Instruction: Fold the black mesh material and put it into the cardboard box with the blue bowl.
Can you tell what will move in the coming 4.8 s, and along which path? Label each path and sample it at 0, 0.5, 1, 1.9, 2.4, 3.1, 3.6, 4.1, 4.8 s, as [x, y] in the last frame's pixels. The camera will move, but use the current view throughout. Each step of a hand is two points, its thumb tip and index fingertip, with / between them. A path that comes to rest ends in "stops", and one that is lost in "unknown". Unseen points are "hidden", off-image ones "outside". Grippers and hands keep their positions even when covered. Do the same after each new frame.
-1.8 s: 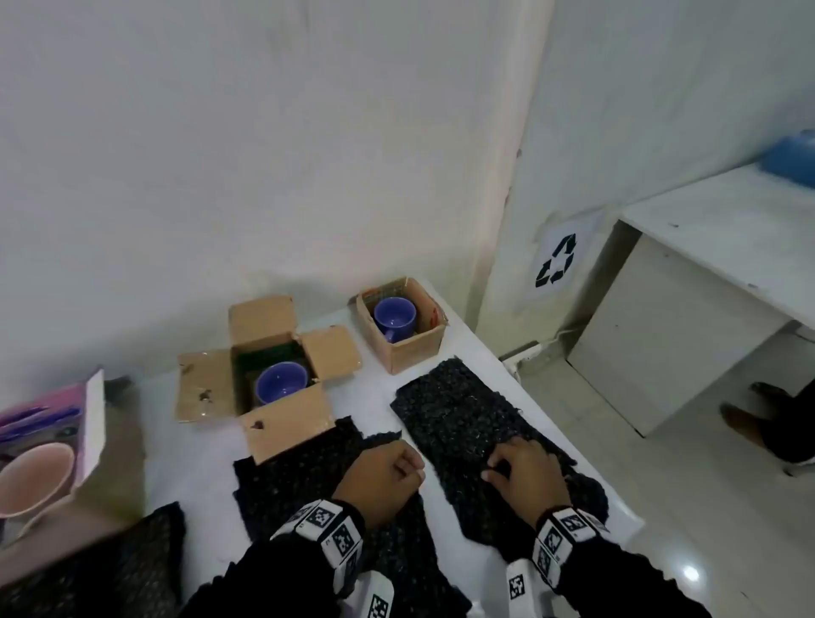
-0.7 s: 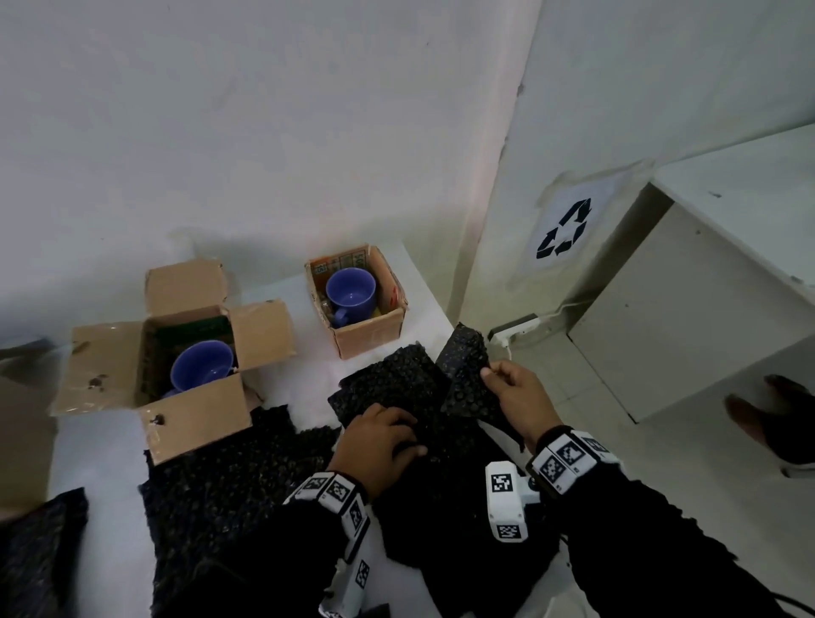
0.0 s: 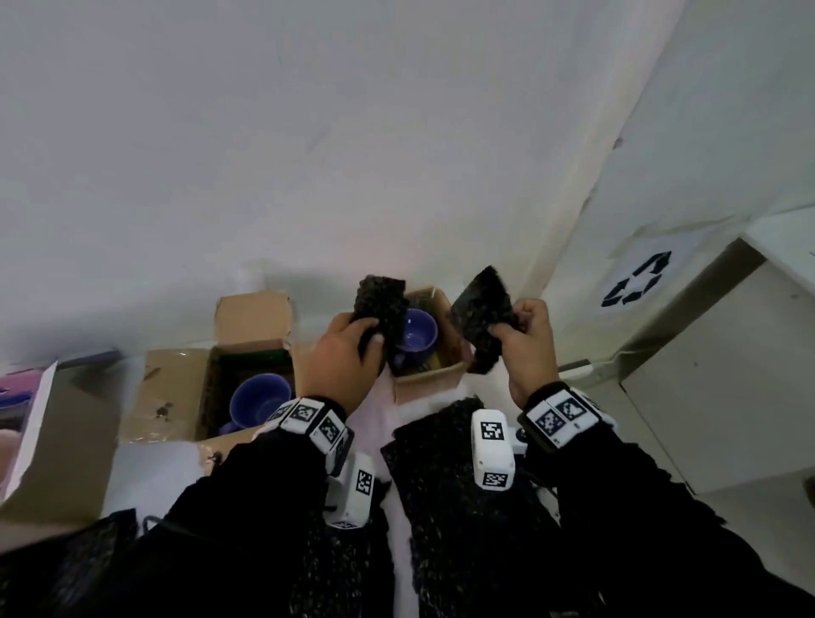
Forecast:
small black mesh piece: [483, 315] [407, 291] [415, 313] [412, 314] [414, 310] hidden hidden hidden hidden
small black mesh piece: [379, 312] [379, 304] [390, 312] [400, 318] [395, 314] hidden hidden hidden hidden
black mesh strip: hidden hidden hidden hidden hidden [448, 457] [461, 489] [459, 482] [406, 486]
left hand: [374, 338]/[375, 325] [390, 345]/[374, 319] [385, 339]/[384, 334] [390, 330]/[394, 317] [404, 325]/[384, 341] [414, 417]/[422, 407] [444, 520]/[444, 457] [437, 477]/[414, 468] [409, 517]/[396, 474]
right hand: [495, 335]/[511, 311] [418, 316]/[421, 299] [435, 324]/[428, 323] [418, 320]/[428, 315] [451, 327]/[440, 324] [468, 438]/[472, 428] [480, 510]/[484, 503] [477, 525]/[483, 501] [421, 468]/[414, 483]

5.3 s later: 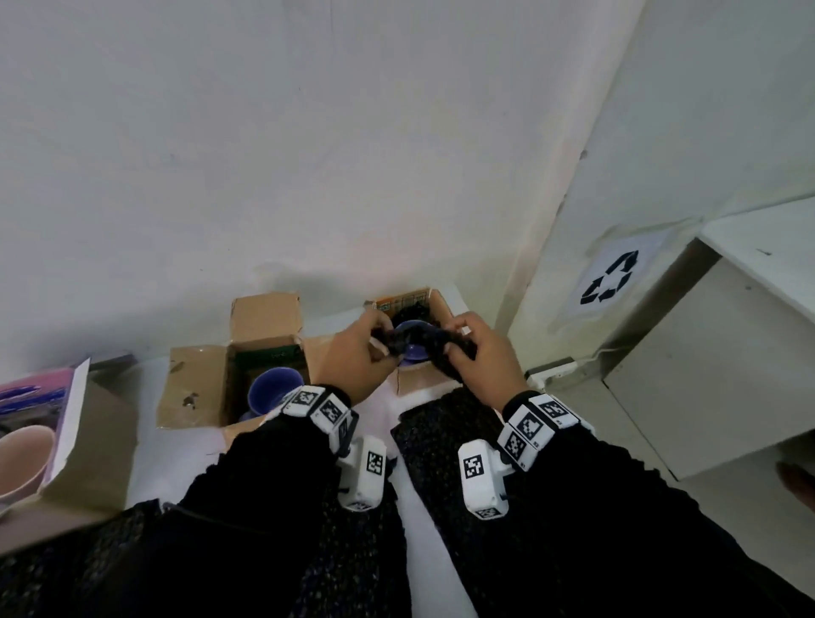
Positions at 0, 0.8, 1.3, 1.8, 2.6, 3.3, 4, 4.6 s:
black mesh strip: [424, 339] [396, 342] stops
left hand: [396, 356]/[391, 336] [393, 327]/[389, 318] [381, 321]/[386, 318] [384, 325]/[385, 327] [384, 336]/[389, 329] [391, 332]/[390, 325] [384, 380]/[404, 356] [398, 383]/[396, 370]
right hand: [448, 349]/[446, 335] [399, 349]/[392, 347] [397, 354]/[393, 338] [401, 355]/[411, 336] [402, 359]/[414, 346] [410, 356]/[400, 363] [401, 322]/[383, 324] [407, 334]/[386, 333]

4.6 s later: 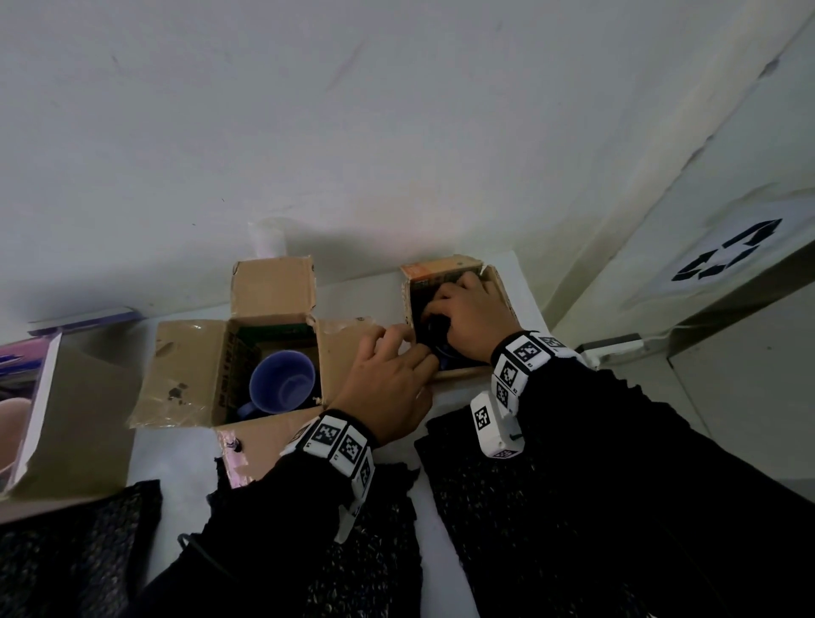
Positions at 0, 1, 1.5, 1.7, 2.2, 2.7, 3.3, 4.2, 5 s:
black mesh strip: hidden [503, 494] [498, 519] [484, 539] [480, 457] [495, 370] [494, 327] [490, 333] [489, 342]
left hand: [428, 389]/[427, 370] [461, 497]/[472, 458] [468, 546]/[514, 474] [450, 534]/[479, 496] [452, 477]/[437, 441] [475, 380]/[439, 384] [500, 375]/[485, 379] [490, 391]/[480, 373] [486, 396]/[471, 363]
right hand: [445, 321]/[419, 315] [502, 556]/[532, 509] [515, 541]/[515, 532] [488, 578]/[503, 516] [486, 486]/[483, 468] [499, 388]/[522, 379] [494, 323]/[492, 324] [497, 306]/[486, 288] [477, 317]/[496, 323]

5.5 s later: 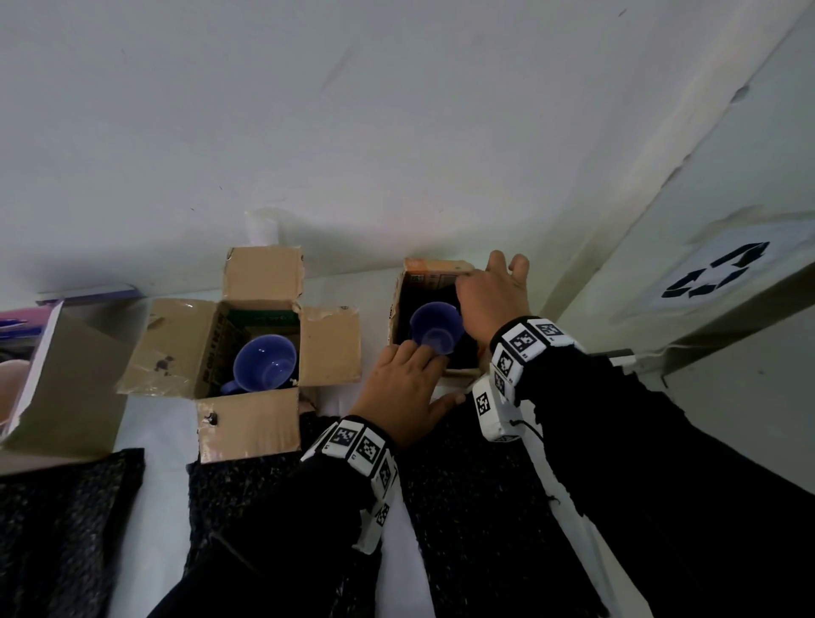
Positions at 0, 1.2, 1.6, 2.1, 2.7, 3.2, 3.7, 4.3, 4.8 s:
black mesh strip: hidden hidden hidden [477, 466] [477, 466] [477, 473] [462, 458] [439, 394] [437, 345]
left hand: [461, 393]/[442, 363] [419, 388]/[431, 373] [416, 398]/[443, 366] [432, 489]/[443, 449] [424, 532]/[441, 467] [428, 523]/[442, 459] [422, 467]/[424, 451] [416, 394]/[398, 390] [394, 353]/[414, 343]
right hand: [472, 297]/[466, 304] [475, 333]/[477, 331] [478, 324]/[474, 319] [504, 496]/[533, 459] [508, 518]/[536, 492] [515, 512]/[525, 485] [460, 528]/[480, 482] [465, 406]/[461, 429] [470, 349]/[455, 342]

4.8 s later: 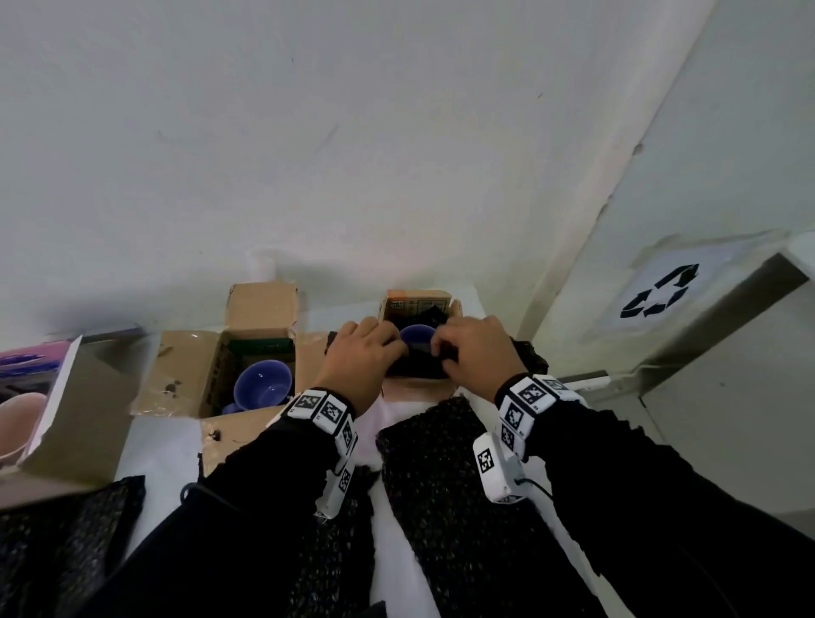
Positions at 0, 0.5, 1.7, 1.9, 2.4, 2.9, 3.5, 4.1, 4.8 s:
left hand: [380, 368]/[397, 358] [405, 369]/[404, 373] [401, 349]/[384, 358] [402, 358]/[394, 350] [402, 355]/[390, 356] [405, 365]/[382, 365] [390, 389]/[384, 367] [389, 377]/[386, 367] [387, 382]/[390, 372]
right hand: [446, 360]/[432, 354] [432, 366]/[434, 359] [441, 364]/[441, 360] [448, 365]/[438, 358] [442, 366]/[462, 376] [446, 352]/[445, 344] [449, 397]/[429, 385] [459, 383]/[442, 374] [422, 352]/[444, 340]

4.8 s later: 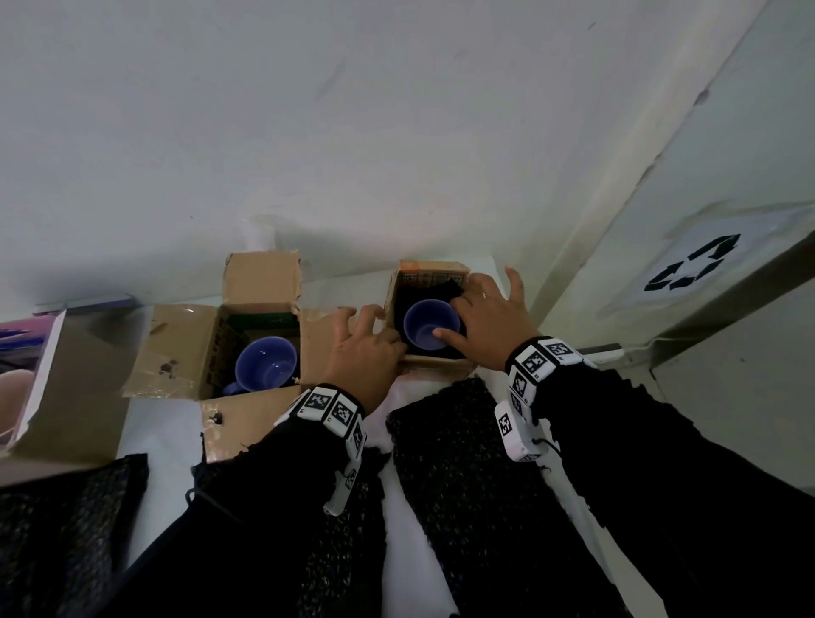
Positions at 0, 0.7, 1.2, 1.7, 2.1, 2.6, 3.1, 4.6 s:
large black mesh sheet: [486, 497] [486, 497] [466, 517] [460, 397] [450, 182] [439, 296] [435, 306] [436, 341]
left hand: [398, 362]/[401, 351] [407, 419]/[408, 364] [412, 470]/[404, 416] [394, 384]/[388, 372] [328, 223]/[371, 172] [391, 362]/[404, 354] [420, 353]/[395, 372] [391, 427]/[392, 411]
right hand: [436, 330]/[459, 317] [478, 453]/[501, 407] [490, 480]/[493, 466] [485, 374]/[502, 367] [510, 232]/[507, 192] [462, 365]/[449, 341] [444, 370]/[458, 366] [482, 398]/[464, 397]

